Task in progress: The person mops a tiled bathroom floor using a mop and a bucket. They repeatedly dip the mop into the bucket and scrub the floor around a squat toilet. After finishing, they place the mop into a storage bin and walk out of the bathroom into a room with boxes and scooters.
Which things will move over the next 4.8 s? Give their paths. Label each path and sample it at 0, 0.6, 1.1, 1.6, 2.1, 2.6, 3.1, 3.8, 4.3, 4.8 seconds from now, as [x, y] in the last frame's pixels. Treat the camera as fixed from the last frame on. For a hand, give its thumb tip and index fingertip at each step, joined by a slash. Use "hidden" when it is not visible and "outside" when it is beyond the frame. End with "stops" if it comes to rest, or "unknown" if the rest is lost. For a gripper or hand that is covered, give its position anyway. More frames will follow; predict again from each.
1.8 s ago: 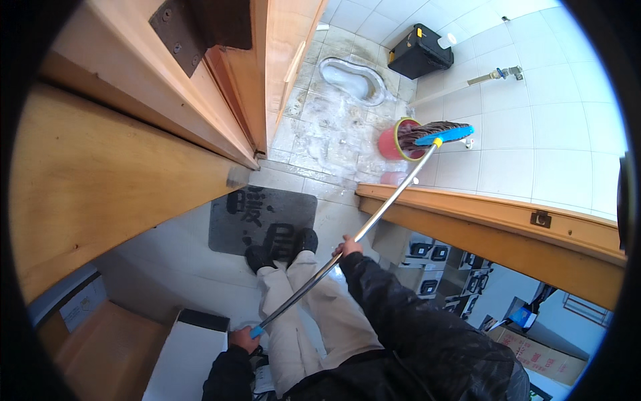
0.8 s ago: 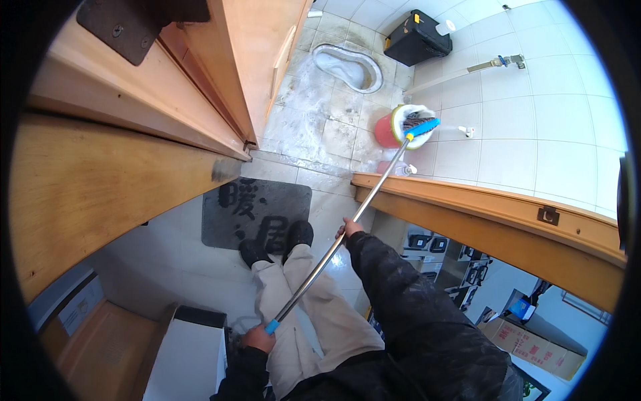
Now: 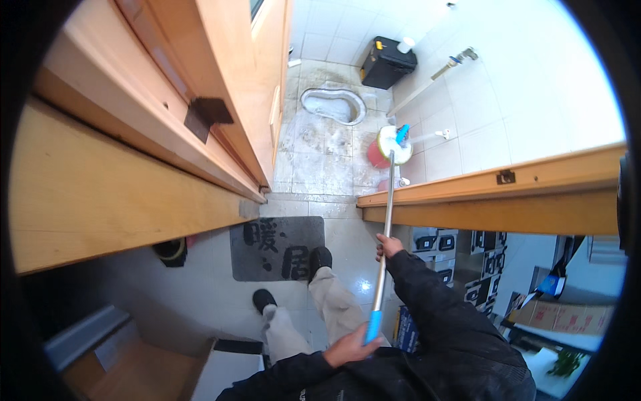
string mop with blue head and metal handle: [388, 225] [398, 226] [385, 214] [389, 200] [390, 203] [379, 218] [384, 223] [391, 208] [397, 203] [392, 211]
left hand: [381, 340]/[375, 331] [296, 275]/[289, 272] [304, 174]/[301, 175] [326, 149]/[322, 147] [326, 148]/[322, 148] [340, 231]/[341, 229] [346, 181]/[336, 182] [386, 226]/[377, 231] [395, 262]/[385, 260] [385, 229]/[382, 232]
right hand: [378, 236]/[380, 241] [375, 310]/[370, 306] [367, 320]/[366, 319] [372, 279]/[369, 282] [372, 285]/[370, 288] [367, 278]/[361, 284] [365, 285]/[358, 291] [324, 342]/[319, 352] [288, 373]/[288, 382] [346, 310]/[344, 321]

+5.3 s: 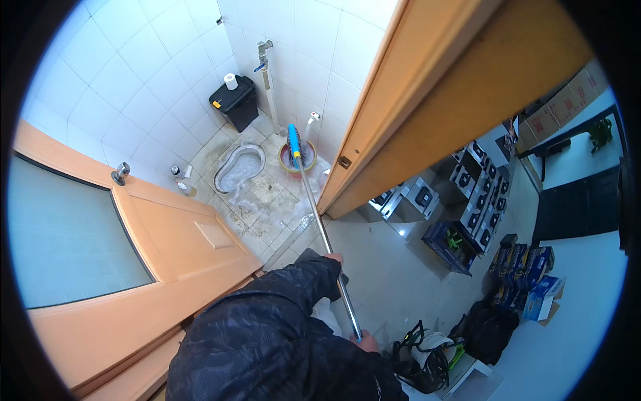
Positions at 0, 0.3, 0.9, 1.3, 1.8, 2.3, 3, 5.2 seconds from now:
string mop with blue head and metal handle: [324, 233] [321, 230] [324, 217] [329, 237] [312, 240] [293, 237] [305, 224] [315, 235]
left hand: [340, 263]/[338, 268] [347, 278]/[344, 285] [350, 274]/[346, 280] [343, 252]/[343, 260] [328, 296]/[325, 295] [303, 318]/[300, 322] [328, 324]/[323, 326] [334, 359]/[331, 361]
right hand: [352, 336]/[359, 338] [359, 359]/[365, 357] [359, 356]/[366, 356] [352, 332]/[360, 334] [319, 310]/[323, 309] [291, 256]/[298, 263] [304, 228]/[306, 235] [313, 262]/[316, 264]

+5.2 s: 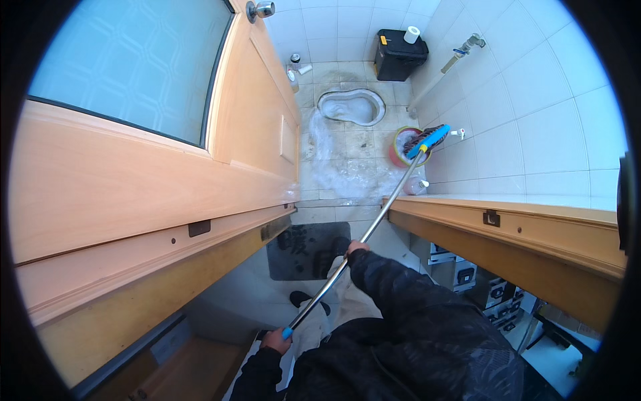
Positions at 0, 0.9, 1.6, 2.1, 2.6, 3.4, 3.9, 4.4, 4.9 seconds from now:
string mop with blue head and metal handle: [374, 226] [384, 232] [381, 214] [381, 235] [380, 235] [378, 233] [388, 223] [371, 223] [373, 232]
left hand: [289, 338]/[284, 337] [287, 354]/[282, 352] [327, 318]/[321, 315] [291, 348]/[285, 344] [294, 345]/[288, 342] [300, 347]/[294, 345] [286, 339]/[281, 336] [314, 316]/[311, 314] [292, 336]/[288, 335]
right hand: [348, 243]/[348, 246] [349, 261]/[353, 266] [373, 216]/[370, 224] [352, 259]/[351, 262] [357, 251]/[356, 255] [356, 258]/[353, 262] [343, 263]/[343, 266] [367, 223]/[367, 226] [347, 255]/[344, 261]

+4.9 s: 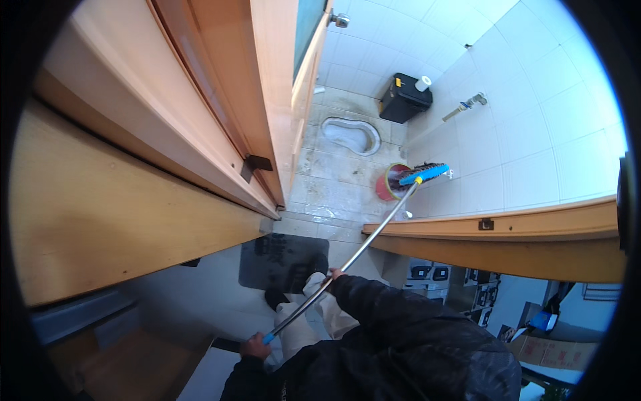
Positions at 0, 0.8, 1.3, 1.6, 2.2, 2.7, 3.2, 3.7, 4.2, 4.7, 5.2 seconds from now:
string mop with blue head and metal handle: [364, 246] [366, 240] [366, 240] [368, 250] [374, 242] [365, 251] [382, 253] [379, 256] [360, 249] [366, 261] [382, 262]
left hand: [267, 341]/[262, 339] [260, 330]/[256, 327] [296, 325]/[293, 323] [269, 348]/[266, 346] [283, 332]/[281, 327] [311, 335]/[309, 332] [296, 343]/[293, 339] [289, 348]/[286, 343] [312, 331]/[310, 328] [286, 354]/[282, 350] [288, 352]/[284, 348]
right hand: [331, 267]/[328, 272] [328, 262]/[327, 266] [349, 250]/[347, 254] [328, 281]/[326, 285] [348, 258]/[345, 259] [354, 259]/[354, 262] [350, 276]/[349, 281] [340, 286]/[340, 290] [358, 248]/[358, 252] [341, 281]/[341, 286] [347, 286]/[347, 290]

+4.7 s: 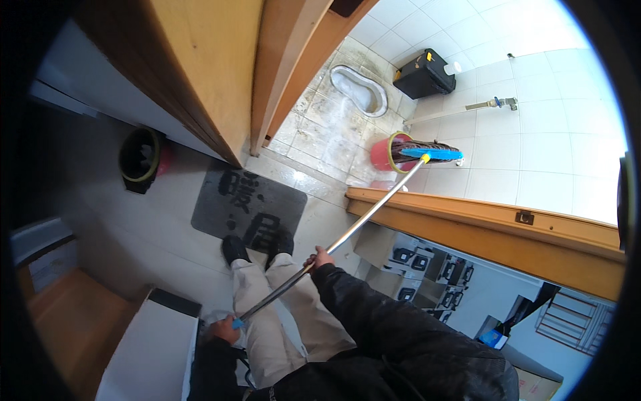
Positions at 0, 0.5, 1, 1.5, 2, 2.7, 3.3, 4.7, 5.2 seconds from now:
string mop with blue head and metal handle: [355, 228] [378, 233] [347, 225] [355, 225] [390, 232] [351, 220] [381, 230] [388, 230] [447, 204]
left hand: [237, 326]/[233, 321] [240, 325]/[236, 319] [266, 325]/[259, 321] [254, 320]/[248, 316] [245, 325]/[241, 313] [278, 313]/[272, 310] [240, 322]/[240, 314] [243, 325]/[238, 320] [221, 356]/[207, 352]
right hand: [318, 245]/[316, 251] [329, 253]/[329, 258] [331, 232]/[329, 236] [332, 235]/[330, 238] [332, 258]/[332, 262] [344, 220]/[342, 220] [324, 256]/[325, 260] [339, 252]/[339, 254] [443, 201]/[426, 219]

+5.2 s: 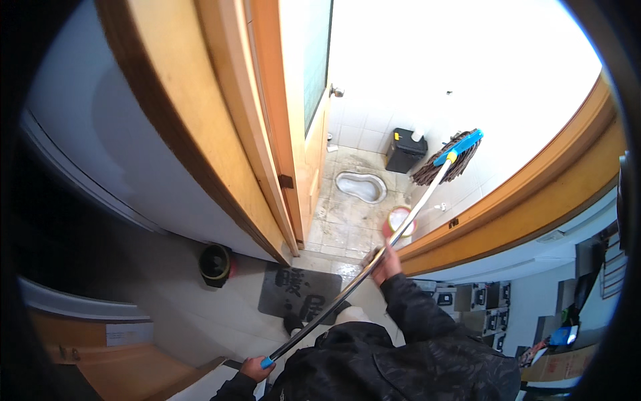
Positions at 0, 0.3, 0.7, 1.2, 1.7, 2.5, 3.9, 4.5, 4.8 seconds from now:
string mop with blue head and metal handle: [391, 243] [374, 254] [362, 293] [357, 334] [360, 400] outside hidden hidden hidden
left hand: [275, 366]/[266, 366] [289, 379]/[279, 381] outside outside outside unknown
right hand: [385, 242]/[377, 255] [373, 236]/[375, 242] [364, 263]/[360, 266] [361, 259]/[369, 264] [337, 328]/[346, 331] outside unknown

